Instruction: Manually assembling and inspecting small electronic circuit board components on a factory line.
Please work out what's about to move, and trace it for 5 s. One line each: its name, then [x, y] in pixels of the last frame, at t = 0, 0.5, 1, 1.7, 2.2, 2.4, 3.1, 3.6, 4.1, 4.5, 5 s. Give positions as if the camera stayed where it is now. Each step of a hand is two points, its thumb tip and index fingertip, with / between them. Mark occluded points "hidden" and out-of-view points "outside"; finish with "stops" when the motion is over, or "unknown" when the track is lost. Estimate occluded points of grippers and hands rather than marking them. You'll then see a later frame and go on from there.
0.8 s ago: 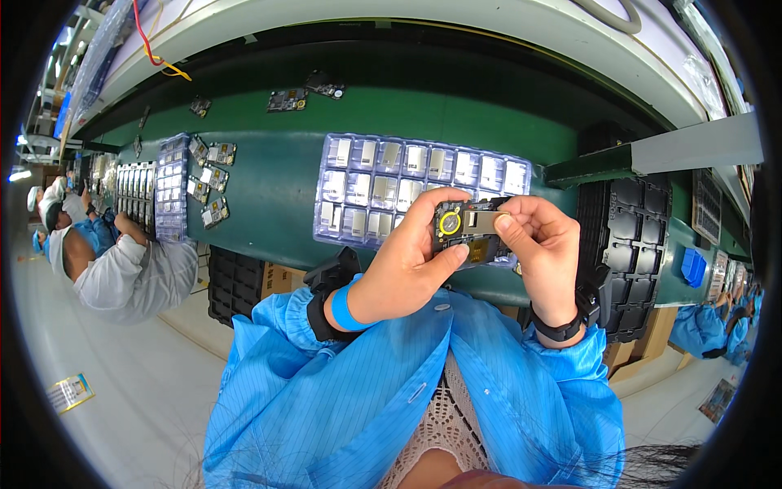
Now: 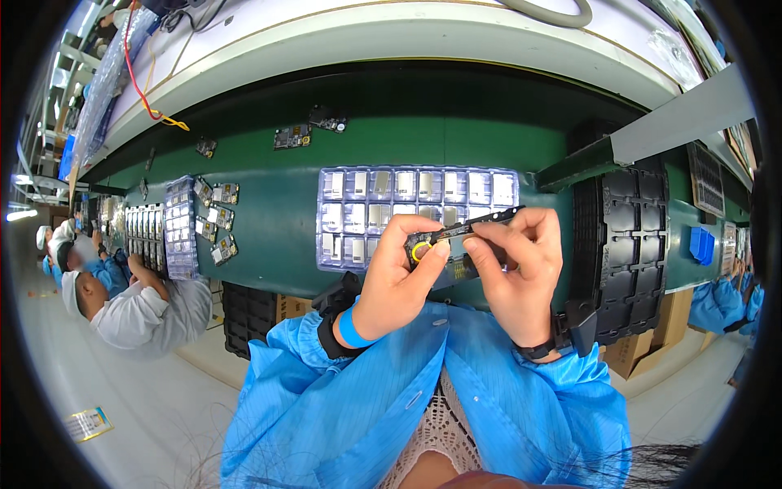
circuit board with yellow ring: [462, 244] [471, 257] [486, 252] [619, 202] [619, 183] [611, 180] [620, 184] stops
circuit board with white disc: [328, 120] [328, 120] [328, 120] [328, 120] [328, 120] [328, 120] [365, 113] [347, 105] [345, 159] [352, 198] [407, 249]
small metal shield cover: hidden hidden hidden hidden hidden hidden hidden hidden hidden [443, 219] [443, 241]
left hand: [447, 252]/[439, 232] [448, 261]/[443, 241] [459, 253]/[451, 231] [478, 231]/[471, 200] [382, 199]/[371, 182] [344, 200]/[333, 186] [379, 234]/[352, 204] [363, 221]/[340, 195] [325, 201]/[332, 185] [342, 226]/[344, 205] [419, 258]/[426, 231]
right hand: [481, 247]/[490, 231] [477, 252]/[494, 226] [485, 250]/[499, 231] [631, 211]/[634, 201] [628, 188]/[634, 182] [622, 187]/[631, 181] [383, 115]/[393, 105] [396, 120]/[401, 123] [432, 231]/[433, 221] [451, 226]/[453, 214] [464, 237]/[464, 231]

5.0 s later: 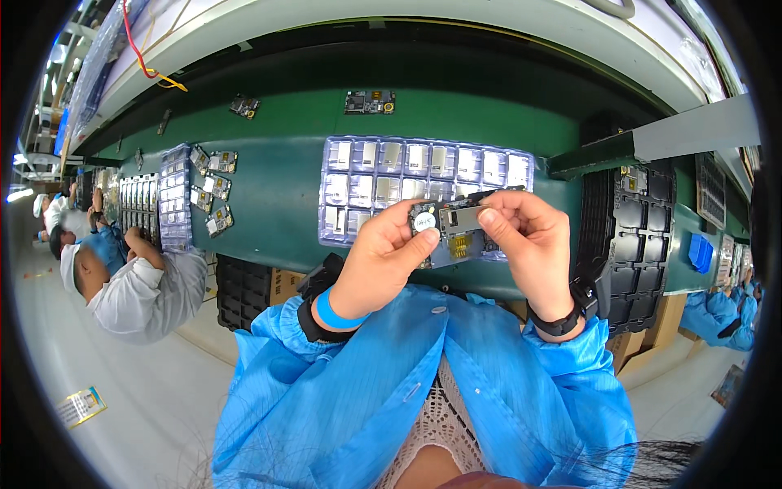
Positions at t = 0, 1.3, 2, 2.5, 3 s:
circuit board with white disc: [457, 227] [474, 226] [473, 218] [477, 223] [471, 204]
small metal shield cover: [463, 220] [474, 218] [476, 217] [480, 221] [473, 207]
left hand: [437, 237]/[444, 208] [454, 233]/[456, 213] [457, 226]/[457, 209] [458, 231]/[455, 214] [454, 224]/[448, 208]
right hand: [486, 218]/[485, 211] [493, 218]/[497, 213] [495, 220]/[505, 210] [508, 222]/[539, 195] [494, 218]/[509, 210]

